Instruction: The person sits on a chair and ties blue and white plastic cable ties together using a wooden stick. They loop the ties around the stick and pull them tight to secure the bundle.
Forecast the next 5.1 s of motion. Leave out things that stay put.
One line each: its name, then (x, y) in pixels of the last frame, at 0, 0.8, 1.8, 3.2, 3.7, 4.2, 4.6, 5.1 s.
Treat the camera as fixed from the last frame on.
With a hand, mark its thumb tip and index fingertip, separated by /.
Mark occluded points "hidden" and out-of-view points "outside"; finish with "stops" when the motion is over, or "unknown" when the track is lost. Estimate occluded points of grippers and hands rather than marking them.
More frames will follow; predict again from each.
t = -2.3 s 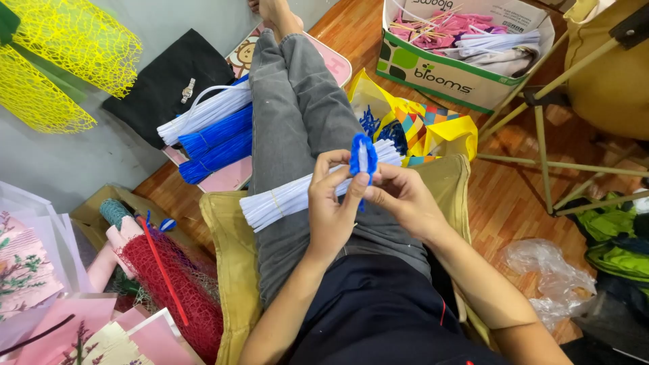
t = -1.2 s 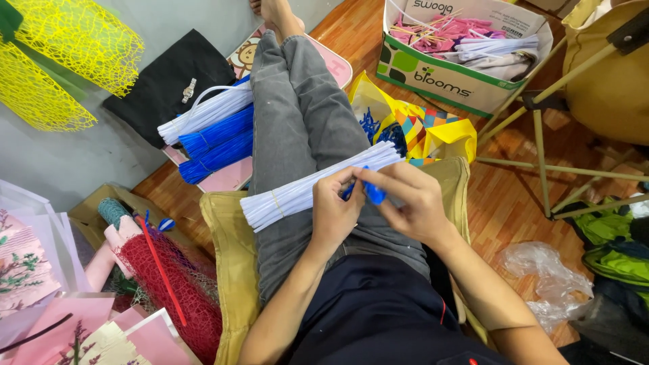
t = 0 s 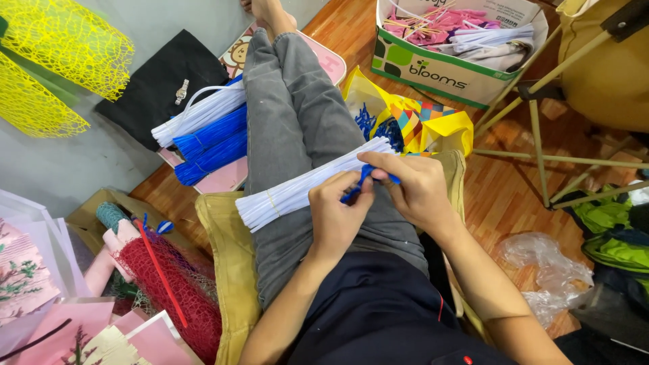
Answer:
blue and white pipe cleaner petal: (367, 178) (389, 179) (393, 115) hidden hidden hidden hidden hidden
bundle of blue pipe cleaners: (211, 133) (211, 133) (211, 133) (211, 133) (211, 133) (209, 133) (206, 123) (122, 72)
left hand: (367, 180)/(369, 191) (382, 190)/(380, 202) (341, 160)/(342, 147) (314, 184)/(308, 155) (189, 158)/(157, 156) (202, 137)/(186, 152) (197, 124)/(176, 131) (107, 59)/(72, 59)
right hand: (374, 172)/(357, 156) (402, 160)/(392, 184) (401, 101)/(387, 100) (336, 188)/(338, 181) (339, 183)/(339, 176) (338, 184)/(339, 177) (334, 184)/(335, 178) (332, 180)/(329, 173)

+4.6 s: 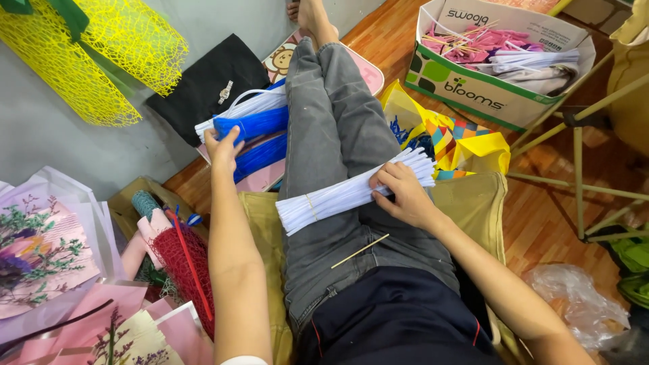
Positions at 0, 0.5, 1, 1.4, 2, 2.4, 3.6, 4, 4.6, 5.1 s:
bundle of blue pipe cleaners: (253, 125) (212, 77) (300, 102) (324, 123) (335, 166) (369, 179) (419, 197) (373, 224) (365, 225) (362, 224)
left hand: (239, 124)/(218, 129) (178, 60)/(151, 59) (233, 79)/(193, 44) (327, 167)/(322, 103) (354, 167)/(339, 157) (392, 195)/(374, 185) (411, 222)/(417, 181) (376, 238)/(392, 204) (370, 243)/(377, 202) (373, 232)/(373, 203)
right hand: (371, 194)/(373, 188) (373, 191)/(370, 184) (364, 169)/(370, 126) (368, 208)/(360, 166) (391, 207)/(388, 206) (382, 126)/(379, 129) (594, 21)/(581, 34) (484, 162)/(479, 165) (466, 102)/(459, 89) (392, 199)/(394, 198)

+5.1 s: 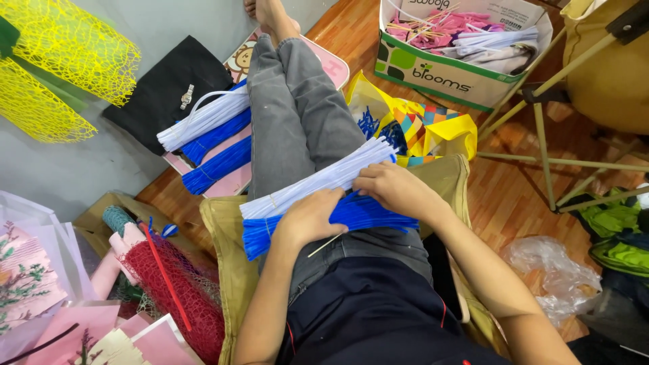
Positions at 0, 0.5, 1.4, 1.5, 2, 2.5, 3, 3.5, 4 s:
pair of blue and white pipe cleaners: hidden hidden hidden hidden hidden (368, 179) (413, 79) (276, 171) (259, 188)
left hand: (344, 227)/(343, 198) (331, 176)/(333, 160) (334, 178)/(335, 169) (335, 178)/(335, 168) (334, 178)/(335, 168) (330, 174)/(334, 168) (300, 151)/(300, 133) (256, 156)/(279, 143) (218, 152)/(237, 143)
right hand: (360, 192)/(362, 191) (358, 188)/(352, 181) (365, 194)/(354, 182) (366, 196)/(356, 184) (360, 198)/(353, 188) (369, 182)/(371, 182) (449, 142)/(446, 149) (335, 218)/(331, 226) (336, 222)/(322, 230)

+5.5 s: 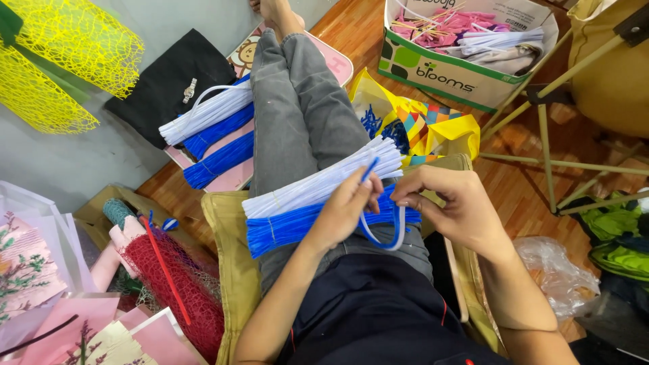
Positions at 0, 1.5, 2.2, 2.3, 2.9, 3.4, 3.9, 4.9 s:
pair of blue and white pipe cleaners: (380, 225) (389, 212) (387, 225) (387, 224) (379, 213) (370, 178) (367, 176) (373, 182)
left hand: (369, 178)/(382, 188) (400, 201)/(413, 212) (400, 207)/(407, 229) (399, 206)/(404, 230) (387, 191)/(402, 205) (366, 185)/(361, 177) (358, 183)/(356, 183) (358, 186)/(362, 191)
right hand: (395, 198)/(392, 197) (406, 179)/(423, 155) (406, 188)/(411, 165) (408, 185)/(414, 164) (396, 179)/(404, 159) (375, 177)/(377, 174) (364, 178)/(367, 173) (378, 188)/(384, 186)

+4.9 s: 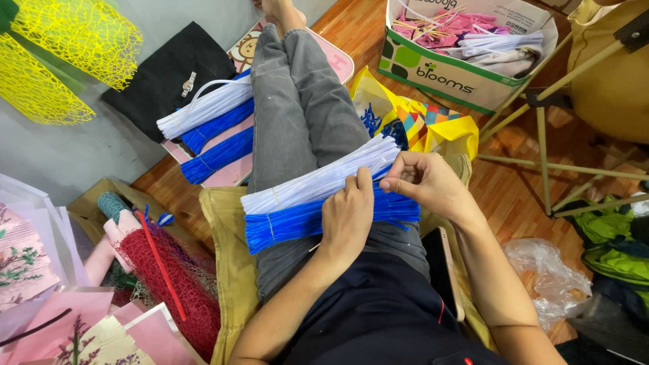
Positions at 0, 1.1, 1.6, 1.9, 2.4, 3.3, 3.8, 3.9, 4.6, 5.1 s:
pair of blue and white pipe cleaners: (375, 180) (373, 181) (375, 183) (375, 184) (376, 199) (372, 206) (375, 200) (375, 200) (373, 206) (378, 189)
left hand: (360, 184)/(364, 189) (374, 186)/(370, 183) (382, 187)/(376, 170) (383, 188)/(376, 174) (390, 179)/(395, 201) (389, 182)/(396, 200) (391, 185)/(399, 182) (389, 186)/(400, 178) (402, 190)/(402, 163) (385, 179)/(403, 182)
right hand: (380, 186)/(386, 184) (379, 178)/(381, 173) (382, 176)/(386, 153) (384, 173)/(386, 160) (393, 174)/(394, 150) (396, 172)/(398, 161) (389, 176)/(390, 165) (387, 175)/(387, 166) (377, 175)/(377, 167) (388, 181)/(388, 167)

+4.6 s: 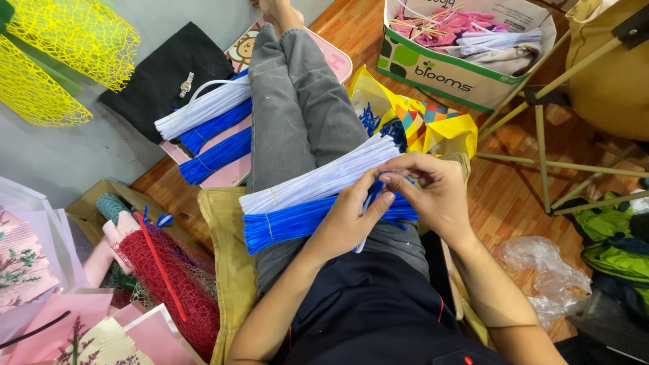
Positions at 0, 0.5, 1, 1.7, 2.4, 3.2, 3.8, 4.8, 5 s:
pair of blue and white pipe cleaners: (370, 205) (375, 188) (376, 189) (366, 225) (360, 231) (360, 216) (299, 195) (291, 196) (294, 193)
left hand: (399, 189)/(399, 162) (381, 177)/(400, 181) (378, 185)/(393, 198) (382, 187)/(395, 216) (379, 183)/(393, 221) (361, 174)/(373, 204) (243, 170)/(271, 179) (222, 169)/(245, 181) (227, 165)/(251, 179)
right hand: (374, 174)/(374, 166) (385, 179)/(385, 166) (378, 175)/(379, 171) (381, 186)/(385, 176) (386, 181)/(381, 191) (379, 179)/(376, 168) (329, 211)/(332, 209) (327, 216)/(327, 215) (333, 211)/(336, 207)

